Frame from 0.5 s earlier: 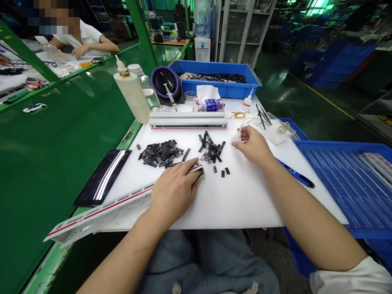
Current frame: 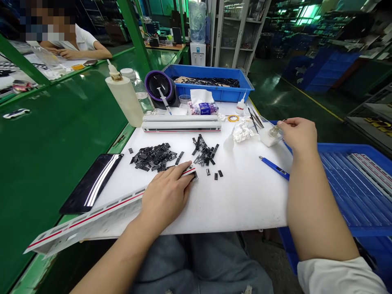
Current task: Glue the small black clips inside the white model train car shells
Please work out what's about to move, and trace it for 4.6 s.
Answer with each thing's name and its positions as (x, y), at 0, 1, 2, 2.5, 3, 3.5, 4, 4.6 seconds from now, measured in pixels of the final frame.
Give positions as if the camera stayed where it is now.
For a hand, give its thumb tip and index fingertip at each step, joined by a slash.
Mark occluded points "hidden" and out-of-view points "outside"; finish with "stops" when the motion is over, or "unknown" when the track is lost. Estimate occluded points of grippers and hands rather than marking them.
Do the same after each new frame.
white train car shell with red stripe: (126, 211) (126, 207) (126, 208) (128, 206) (126, 207) (127, 200) (129, 199) (132, 206)
thin metal applicator needle: (277, 127) (282, 125) (201, 167) (247, 143) (276, 127) (275, 132) (275, 132) hidden
small black clip: (220, 173) (220, 173) (220, 173) (220, 173) (220, 173) (221, 173) (223, 175) (231, 151)
left hand: (192, 181)/(193, 178) (191, 180)/(195, 178) (191, 180)/(195, 178) (191, 178)/(193, 177) (191, 178)/(194, 178) (190, 177)/(195, 174) (190, 175)/(194, 173) (198, 178)/(200, 172)
right hand: (282, 123)/(285, 122) (299, 122)/(299, 124) (202, 165)/(202, 168) (315, 111)/(313, 113) (281, 121)/(284, 118) (226, 175)/(218, 173) (227, 174)/(225, 177) (235, 152)/(234, 154)

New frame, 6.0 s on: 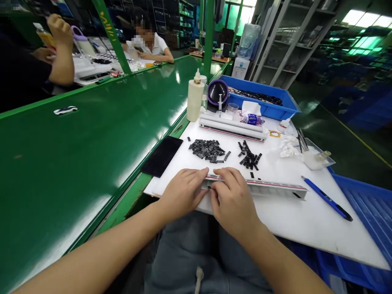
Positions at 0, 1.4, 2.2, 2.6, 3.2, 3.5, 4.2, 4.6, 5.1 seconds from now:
small white glue squeeze bottle: hidden (282, 127) (239, 167) (229, 171) (227, 170) (228, 169) (230, 169) stops
left hand: (205, 189)/(211, 170) (213, 185)/(205, 184) (215, 183)/(207, 181) (215, 182)/(209, 177) (215, 183)/(209, 178) (215, 183)/(209, 178) (215, 183)/(208, 179) stops
right hand: (216, 191)/(209, 192) (280, 129)/(277, 116) (229, 164)/(225, 168) (216, 168)/(215, 172) (215, 168)/(214, 173) (216, 167)/(214, 172) (217, 166)/(217, 176) (218, 165)/(219, 176) (219, 164)/(219, 173)

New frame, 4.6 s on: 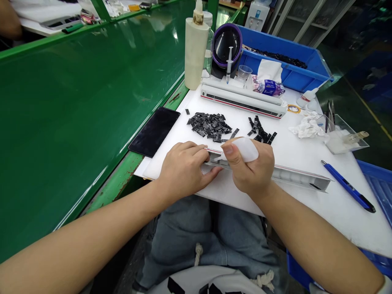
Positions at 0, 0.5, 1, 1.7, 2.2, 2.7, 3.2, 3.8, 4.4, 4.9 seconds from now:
white train car shell with red stripe: (262, 171) (262, 171) (258, 167) (254, 167) (255, 166) (254, 167) (259, 170) (264, 174) (263, 173) (267, 174)
small white glue squeeze bottle: (243, 150) (244, 149) (379, 108) (300, 131) (297, 133) stops
thin metal applicator needle: hidden hidden hidden hidden outside (377, 130) outside (223, 167) (225, 169) (220, 169)
right hand: (225, 145)/(225, 160) (227, 144)/(225, 156) (389, 106)/(372, 97) (296, 140)/(295, 128) outside (391, 127)/(387, 126) outside (230, 170)/(228, 173) (232, 172)/(230, 173) (228, 173)/(223, 173)

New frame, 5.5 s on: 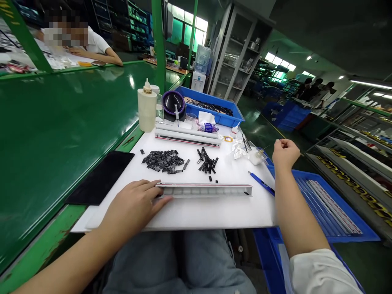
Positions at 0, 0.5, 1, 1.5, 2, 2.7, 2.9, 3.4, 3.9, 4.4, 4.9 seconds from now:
white train car shell with red stripe: (205, 190) (207, 192) (201, 187) (201, 183) (201, 185) (182, 162) (193, 121) (150, 198) (154, 196) (150, 202) (148, 205)
small black clip: (217, 181) (217, 181) (217, 181) hidden hidden hidden hidden (218, 181) (211, 187) (203, 183) (205, 183)
left hand: (171, 196)/(162, 197) (170, 197)/(163, 195) (170, 196)/(166, 188) (157, 185)/(163, 184) (154, 186)/(160, 187) (206, 175)/(187, 157) (216, 150)/(204, 136) (161, 201)/(178, 186) (193, 192)/(198, 180) (190, 193)/(196, 189) (197, 190)/(203, 186)
right hand: (279, 140)/(279, 143) (263, 149)/(264, 152) (227, 195)/(220, 183) (226, 193)/(217, 180) (225, 195)/(216, 182) (207, 204)/(202, 177) (219, 182)/(214, 169) (219, 182)/(220, 186) (216, 188)/(215, 191) (226, 169)/(224, 171) (229, 157)/(233, 147)

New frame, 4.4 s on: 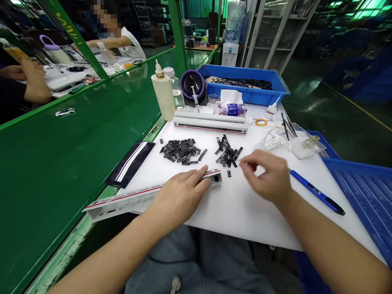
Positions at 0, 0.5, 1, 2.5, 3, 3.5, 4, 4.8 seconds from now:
small white glue squeeze bottle: (258, 146) (262, 145) (270, 143) (248, 176) (246, 176) (247, 176) (248, 175) (274, 168)
left hand: (199, 188)/(207, 184) (209, 186)/(217, 181) (212, 184)/(218, 180) stops
right hand: (243, 166)/(240, 168) (256, 146)/(263, 132) (275, 134)/(266, 119) (235, 172)/(232, 174) (234, 172)/(231, 174) (235, 172)/(232, 175) (235, 172)/(232, 175) (270, 155)/(257, 161)

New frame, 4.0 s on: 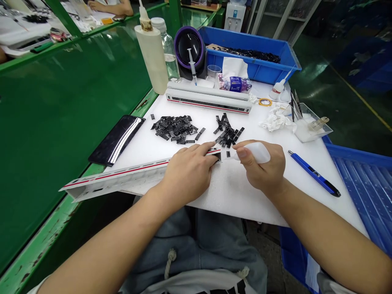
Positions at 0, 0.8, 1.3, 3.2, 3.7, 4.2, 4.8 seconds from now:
small white glue squeeze bottle: (254, 153) (292, 143) (288, 111) (261, 131) stops
thin metal applicator needle: hidden hidden hidden (323, 119) (324, 120) (364, 98) (233, 154)
left hand: (210, 164)/(215, 162) (210, 164)/(216, 162) (209, 164)/(215, 164) (212, 160)/(217, 159) (214, 156)/(217, 157) (213, 162)/(217, 161) (213, 162)/(218, 160)
right hand: (237, 150)/(233, 155) (282, 131)/(263, 139) (282, 115)/(283, 100) (326, 114)/(332, 112) (332, 108)/(334, 113) (366, 98)/(353, 102) (232, 148)/(233, 150)

